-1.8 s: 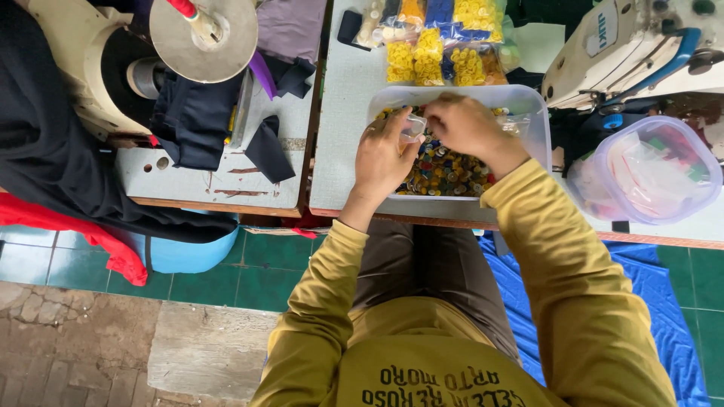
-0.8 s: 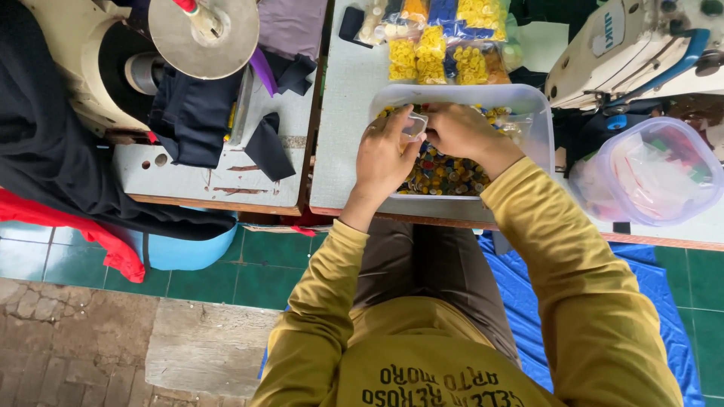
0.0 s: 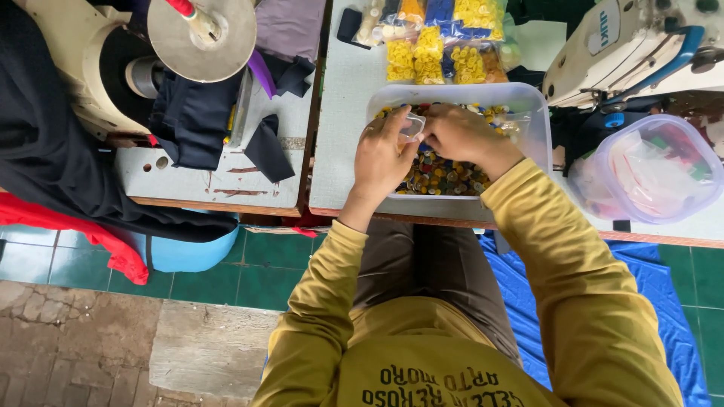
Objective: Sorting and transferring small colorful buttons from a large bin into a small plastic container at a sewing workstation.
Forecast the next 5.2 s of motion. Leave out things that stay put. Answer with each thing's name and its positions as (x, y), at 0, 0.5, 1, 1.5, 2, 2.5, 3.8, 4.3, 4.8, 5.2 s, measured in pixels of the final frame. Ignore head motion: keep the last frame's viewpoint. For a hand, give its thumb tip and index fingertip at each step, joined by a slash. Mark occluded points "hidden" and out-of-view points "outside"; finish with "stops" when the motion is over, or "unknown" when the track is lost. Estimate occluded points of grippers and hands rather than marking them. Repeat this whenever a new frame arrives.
right hand: (426, 140)/(424, 140) (431, 106)/(426, 100) (420, 135)/(419, 135) (423, 139)/(420, 139) (437, 128)/(433, 127) (440, 134)/(437, 132) (466, 128)/(460, 133) (439, 128)/(433, 131) (425, 143)/(423, 143) (434, 105)/(433, 107)

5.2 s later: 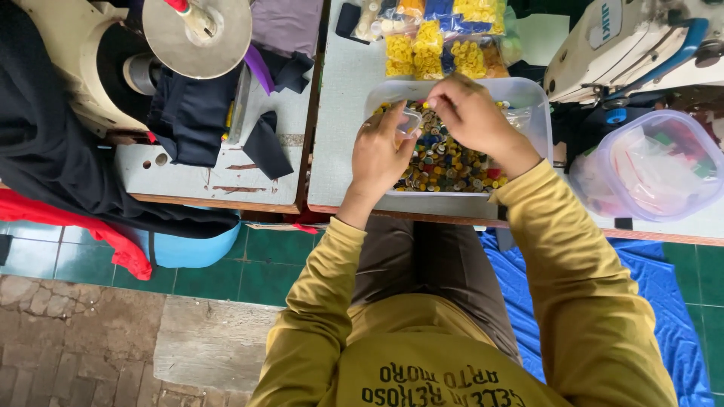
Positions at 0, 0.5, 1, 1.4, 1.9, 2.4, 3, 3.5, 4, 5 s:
left hand: (413, 134)/(404, 101) (418, 134)/(406, 115) (409, 125)/(400, 98) (407, 126)/(399, 97) (397, 120)/(393, 95) (401, 119)/(394, 96) (414, 132)/(407, 102) (428, 142)/(413, 108) stops
right hand: (434, 102)/(432, 103) (417, 120)/(414, 123) (417, 172)/(402, 144) (447, 121)/(442, 115) (399, 184)/(382, 168) (480, 122)/(468, 117) (443, 115)/(439, 112) (442, 108)/(440, 105) (447, 108)/(440, 107) (456, 105)/(452, 107)

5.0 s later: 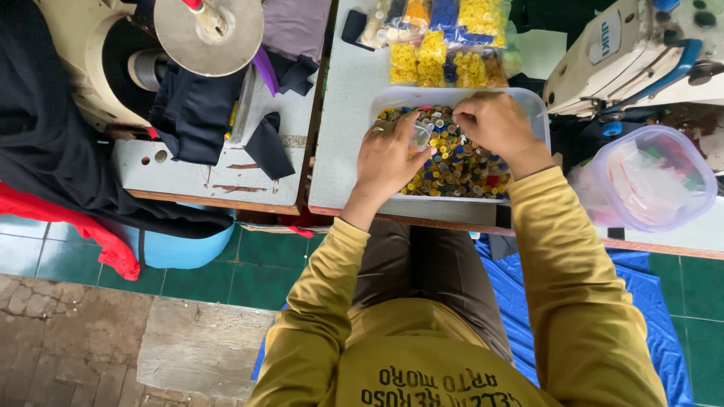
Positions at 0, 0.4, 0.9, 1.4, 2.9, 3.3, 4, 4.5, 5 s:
right hand: (458, 114)/(454, 115) (451, 129)/(442, 135) (446, 111)/(440, 111) (442, 130)/(433, 133) (440, 135)/(437, 139) (431, 141)/(432, 133) (433, 126)/(432, 122) (430, 138)/(430, 138) (432, 114)/(428, 112)

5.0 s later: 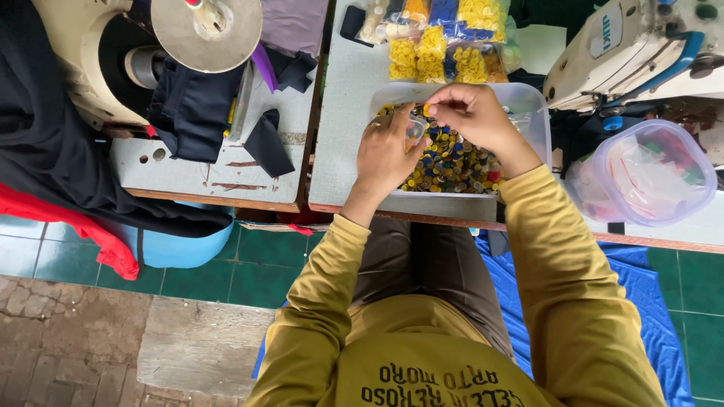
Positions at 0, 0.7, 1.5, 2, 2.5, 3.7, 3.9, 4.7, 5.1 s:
right hand: (432, 110)/(428, 108) (434, 127)/(429, 128) (429, 137)/(426, 136) (432, 114)/(426, 109) (431, 119)/(423, 117) (431, 132)/(430, 137) (430, 141)/(429, 141) (425, 130)/(415, 131) (447, 135)/(440, 137)

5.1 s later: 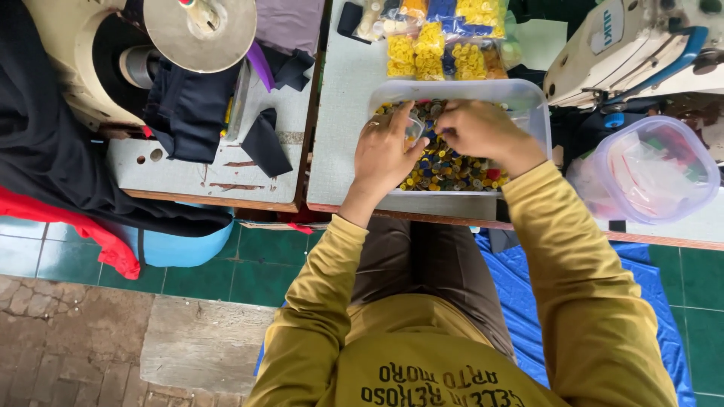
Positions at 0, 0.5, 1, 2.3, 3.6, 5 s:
right hand: (446, 134)/(438, 136) (451, 128)/(444, 131) (438, 133)/(436, 127) (435, 117)/(430, 118) (447, 144)/(444, 143) (438, 142)/(434, 134)

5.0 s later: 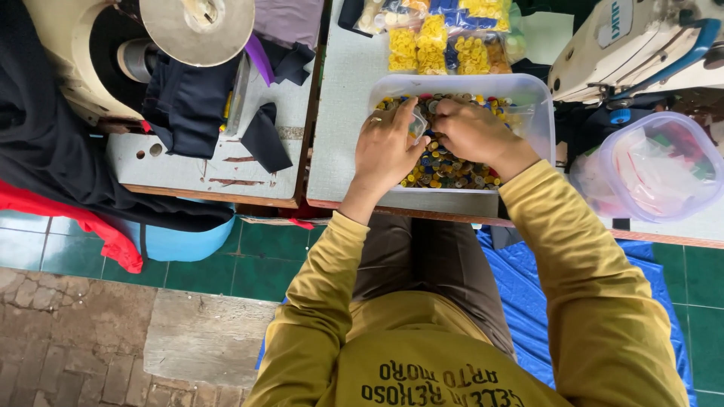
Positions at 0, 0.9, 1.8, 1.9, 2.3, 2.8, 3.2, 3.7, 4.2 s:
small clear plastic container: (417, 123) (417, 123) (402, 113) (402, 112) (408, 117) (409, 119) (410, 119) (415, 124) (413, 136)
left hand: (426, 141)/(415, 102) (427, 136)/(413, 97) (413, 115)/(402, 88) (412, 116)/(401, 88) (418, 122)/(407, 92) (420, 126)/(409, 95) (420, 127)/(411, 96) (425, 139)/(413, 97) (425, 135)/(411, 106)
right hand: (441, 138)/(437, 129) (425, 102)/(417, 94) (419, 140)/(412, 144) (428, 146)/(415, 149) (476, 104)/(470, 105) (436, 120)/(432, 124) (431, 130)/(429, 126) (440, 118)/(441, 115) (418, 130)/(412, 135)

